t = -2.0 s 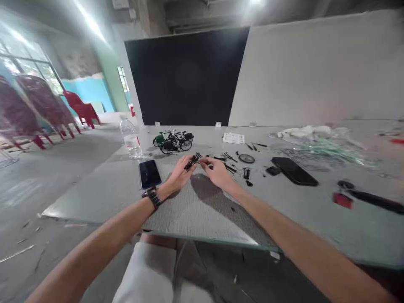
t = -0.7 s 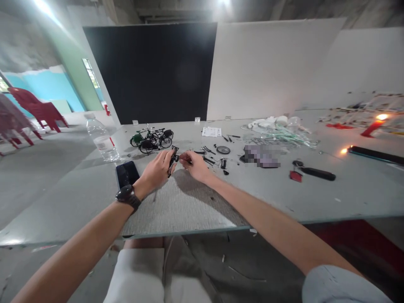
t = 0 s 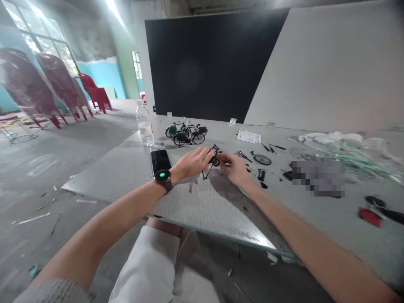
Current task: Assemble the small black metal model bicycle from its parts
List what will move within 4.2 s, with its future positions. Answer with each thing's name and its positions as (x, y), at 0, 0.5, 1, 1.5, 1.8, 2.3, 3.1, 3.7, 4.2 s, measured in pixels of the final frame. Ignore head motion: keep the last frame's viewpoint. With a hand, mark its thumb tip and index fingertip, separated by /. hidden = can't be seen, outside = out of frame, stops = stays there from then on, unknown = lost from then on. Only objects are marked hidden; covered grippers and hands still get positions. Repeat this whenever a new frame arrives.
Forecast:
black model bicycle frame: (211, 162) (211, 161) (205, 155) (203, 153) (203, 154) (205, 158) stops
small black screwdriver: (225, 163) (226, 164) (223, 158) (223, 158) (223, 157) (225, 155) (221, 150) stops
left hand: (208, 161)/(215, 153) (208, 162)/(215, 153) (210, 160)/(211, 143) (210, 156)/(210, 151) (212, 157)/(210, 159) (213, 159)/(213, 162) stops
right hand: (218, 160)/(215, 160) (218, 160)/(214, 159) (216, 156)/(213, 155) (218, 156)/(214, 155) (221, 155)/(215, 153) (221, 151)/(218, 147) (221, 149)/(215, 140) (220, 149)/(217, 143) (218, 150)/(214, 145)

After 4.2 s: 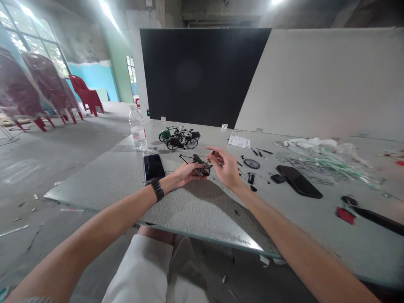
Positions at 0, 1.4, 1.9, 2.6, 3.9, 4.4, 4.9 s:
small black screwdriver: (211, 155) (216, 157) (215, 157) (215, 162) hidden (216, 163) (217, 161)
left hand: (204, 165)/(206, 166) (203, 165)/(205, 168) (202, 161)/(204, 165) (199, 162)/(203, 144) (202, 167)/(210, 147) (201, 168)/(207, 152) (204, 168)/(208, 153)
right hand: (209, 155)/(205, 149) (211, 156)/(208, 153) (214, 155)/(211, 155) (209, 160)/(207, 162) (207, 159)/(207, 161) stops

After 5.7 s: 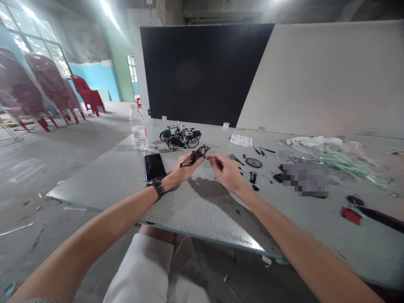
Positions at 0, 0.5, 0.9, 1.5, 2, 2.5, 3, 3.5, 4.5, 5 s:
small black screwdriver: (216, 162) (215, 163) (216, 164) (215, 156) stops
left hand: (204, 158)/(203, 159) (204, 159)/(202, 163) (203, 160)/(203, 161) (203, 158)/(202, 164) (202, 163)/(205, 165) (202, 162)/(206, 164) (202, 163)/(206, 164) (201, 162)/(206, 164) (204, 164)/(208, 167) (203, 164)/(207, 168)
right hand: (210, 159)/(207, 161) (209, 159)/(207, 164) (208, 159)/(210, 168) (209, 156)/(213, 152) (210, 153)/(210, 146) (209, 152)/(207, 145) (211, 152)/(209, 144) (212, 152)/(210, 148) stops

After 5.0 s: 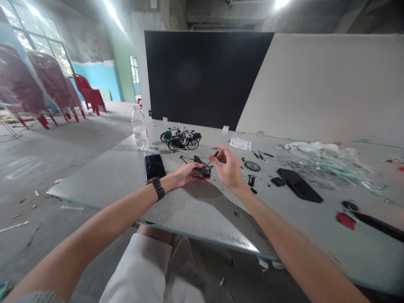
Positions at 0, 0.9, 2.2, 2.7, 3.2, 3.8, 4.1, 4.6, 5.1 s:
black model bicycle frame: (199, 165) (194, 157) (199, 167) (199, 167) (199, 167) (199, 167) (199, 167) (196, 164) (196, 159)
left hand: (203, 166)/(207, 169) (203, 160)/(202, 150) (203, 167)/(207, 172) (203, 167)/(208, 171) (203, 167)/(208, 172) (203, 167)/(207, 173) (203, 167)/(207, 171) (204, 164)/(205, 170) (200, 164)/(200, 148)
right hand: (209, 155)/(211, 150) (210, 163)/(209, 163) (209, 155)/(213, 154) (211, 153)/(208, 149) (212, 155)/(209, 147) (211, 155)/(209, 151) (211, 155)/(212, 153) (211, 157)/(217, 159) (213, 165)/(211, 164)

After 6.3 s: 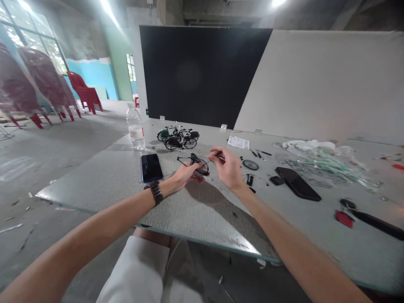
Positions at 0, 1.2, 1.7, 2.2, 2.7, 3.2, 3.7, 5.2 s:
small black screwdriver: (213, 157) (211, 155) (209, 154) (208, 156) (215, 157) (247, 151) hidden hidden
right hand: (210, 154)/(209, 152) (208, 155)/(207, 147) (206, 158)/(207, 144) (204, 162)/(205, 145) (213, 164)/(213, 150) (238, 151)/(244, 152) (246, 162)/(242, 159) (234, 171)/(228, 175)

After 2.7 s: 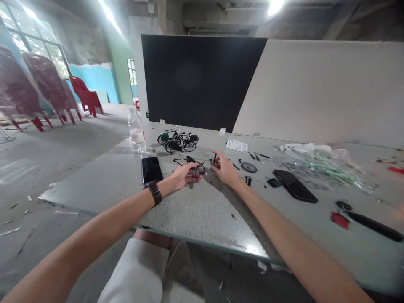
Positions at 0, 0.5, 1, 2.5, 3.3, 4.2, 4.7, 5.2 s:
small black screwdriver: (214, 159) (245, 153) hidden hidden hidden (213, 167) stops
right hand: (211, 166)/(211, 153) (235, 154)/(241, 155) (243, 164)/(240, 162) (232, 173)/(226, 177) (229, 172)/(225, 173) (208, 164)/(203, 165) (207, 164)/(202, 165) (207, 166)/(202, 168)

